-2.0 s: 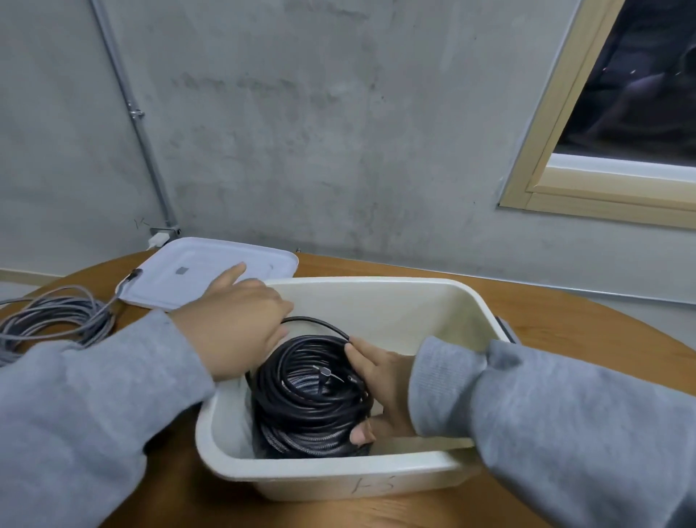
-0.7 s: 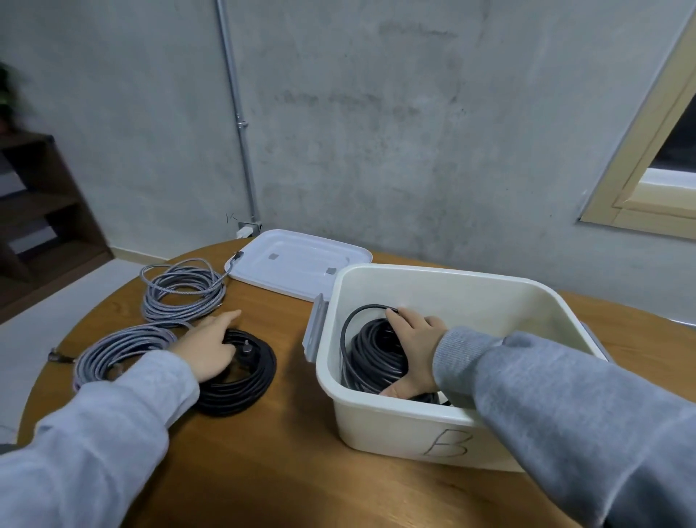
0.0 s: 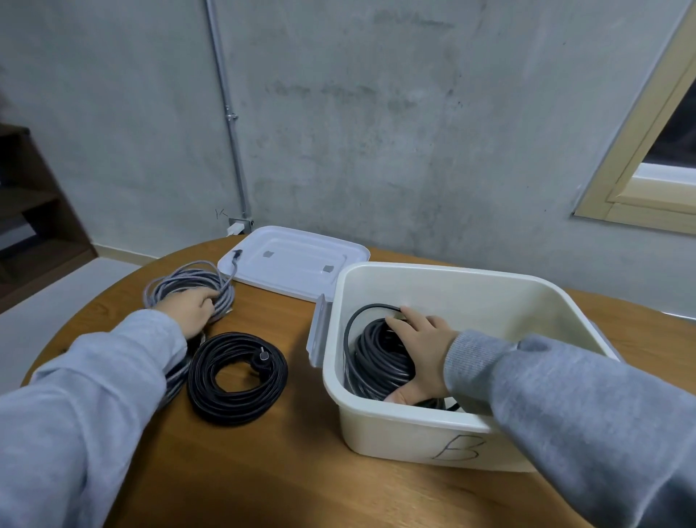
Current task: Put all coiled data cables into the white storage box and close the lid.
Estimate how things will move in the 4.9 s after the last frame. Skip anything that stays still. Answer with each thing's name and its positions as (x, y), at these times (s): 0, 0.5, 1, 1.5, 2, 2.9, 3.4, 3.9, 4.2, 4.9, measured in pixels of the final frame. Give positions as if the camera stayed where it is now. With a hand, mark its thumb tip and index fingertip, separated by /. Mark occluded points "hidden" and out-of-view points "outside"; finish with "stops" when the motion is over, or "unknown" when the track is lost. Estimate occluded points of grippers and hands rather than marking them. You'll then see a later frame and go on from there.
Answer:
gray braided coiled cable: (191, 290) (224, 299) (244, 299) (295, 216) (408, 332) (433, 330) (424, 350) (398, 347) stops
black coiled cable: (237, 378) (237, 378) (237, 378) (237, 378) (237, 378) (237, 378) (237, 378) (237, 378) (237, 378) (252, 384)
left hand: (208, 298)/(218, 291) (214, 311)/(180, 277) (212, 288)/(211, 267) (263, 198)/(275, 174) (392, 282)/(418, 268) (435, 331)/(409, 300) (419, 397)/(409, 293) (357, 290)/(350, 255) (217, 327)/(236, 302) (259, 356)/(278, 331)
right hand: (382, 405)/(382, 315) (382, 408)/(381, 315) (383, 410)/(380, 316) (389, 383)/(387, 303) (467, 262)/(442, 290) (476, 321)/(446, 307) (391, 359)/(416, 301) (372, 332)/(384, 273) (345, 316)/(342, 282) (378, 309)/(372, 292)

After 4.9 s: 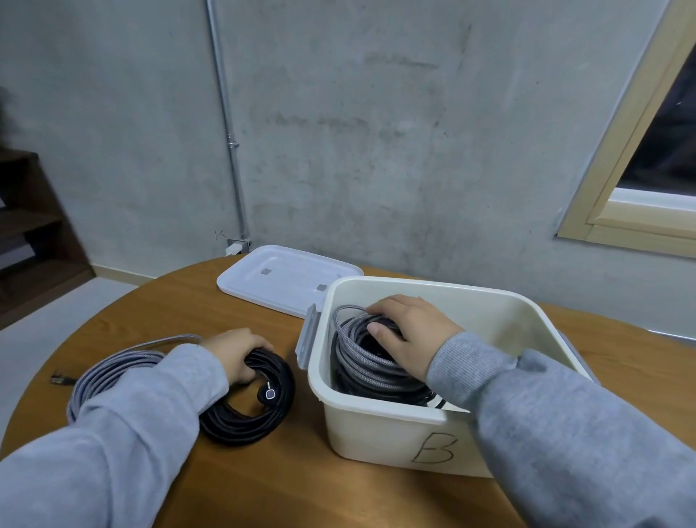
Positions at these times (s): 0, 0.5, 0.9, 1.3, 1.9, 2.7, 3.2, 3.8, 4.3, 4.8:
black coiled cable: (247, 396) (230, 277) (381, 286) (381, 338) (426, 316) stops
gray braided coiled cable: (111, 377) (111, 377) (111, 377) (111, 377) (111, 377) (153, 397) (212, 341) (480, 283) (536, 282) (610, 312)
left hand: (254, 369)/(272, 346) (218, 255)/(233, 219) (373, 255)/(386, 241) (387, 308)/(371, 285) (321, 291)/(319, 258) (206, 402)/(211, 344) (255, 354)/(253, 292) (455, 322)/(469, 252) (487, 341)/(531, 275) (475, 331)/(458, 293)
right hand: (366, 320)/(361, 306) (391, 304)/(384, 281) (434, 274)/(438, 208) (388, 329)/(402, 273) (357, 353)/(392, 287) (355, 350)/(384, 300) (368, 372)/(395, 331) (402, 393)/(433, 307) (530, 266)/(536, 254) (599, 287)/(618, 255)

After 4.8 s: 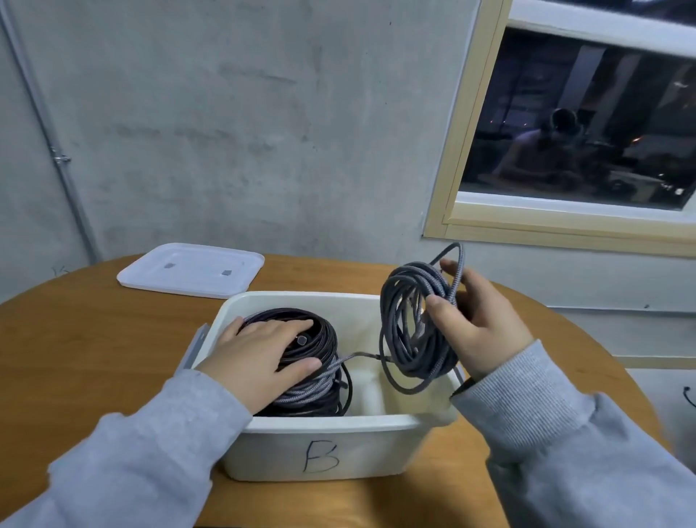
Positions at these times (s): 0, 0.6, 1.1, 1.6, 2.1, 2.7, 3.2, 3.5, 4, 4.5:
gray braided coiled cable: (420, 322) (402, 360) (379, 387) (376, 383) (381, 378) (359, 371) stops
left hand: (325, 355)/(318, 313) (328, 343)/(324, 305) (330, 344)/(326, 304) (335, 346)/(329, 305) (353, 362)/(373, 366) (224, 284)/(242, 270) (219, 307)/(220, 279) (220, 304)/(224, 294) (206, 320)/(215, 296) (209, 315)/(222, 306)
right hand: (420, 295)/(430, 265) (397, 337)/(399, 335) (382, 350)/(393, 323) (350, 378)/(379, 379) (351, 336)/(367, 331) (312, 342)/(313, 299) (289, 351)/(303, 303) (302, 353)/(300, 305) stops

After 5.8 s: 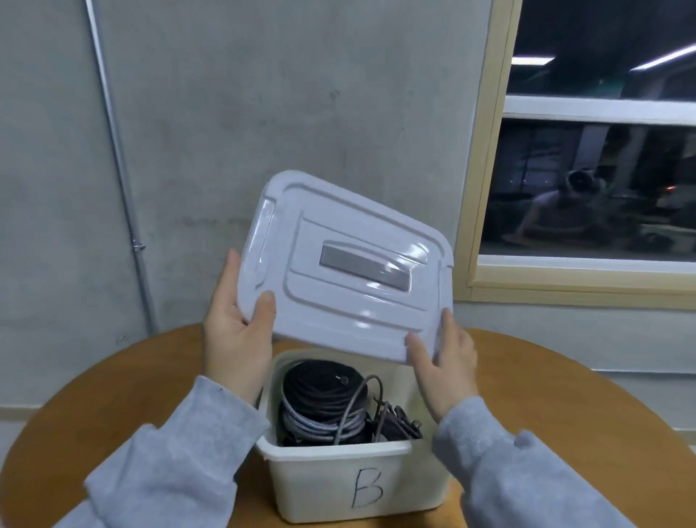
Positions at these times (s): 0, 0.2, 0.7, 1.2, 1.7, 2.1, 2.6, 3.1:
white plastic box lid: (348, 269) (352, 337) (360, 382) (360, 376) (357, 356) stops
left hand: (266, 291)/(233, 245) (270, 357)/(267, 320) (275, 408)/(255, 378) (279, 407)/(261, 378) (279, 410)/(275, 377) (306, 362)/(291, 344) (326, 375)/(310, 338) (310, 365)/(283, 332)
right hand: (408, 335)/(441, 307) (427, 365)/(444, 345) (436, 401)/(449, 384) (450, 394)/(455, 372) (426, 392)/(429, 359) (418, 367)/(426, 345) (424, 368)/(434, 377) (313, 380)/(311, 350)

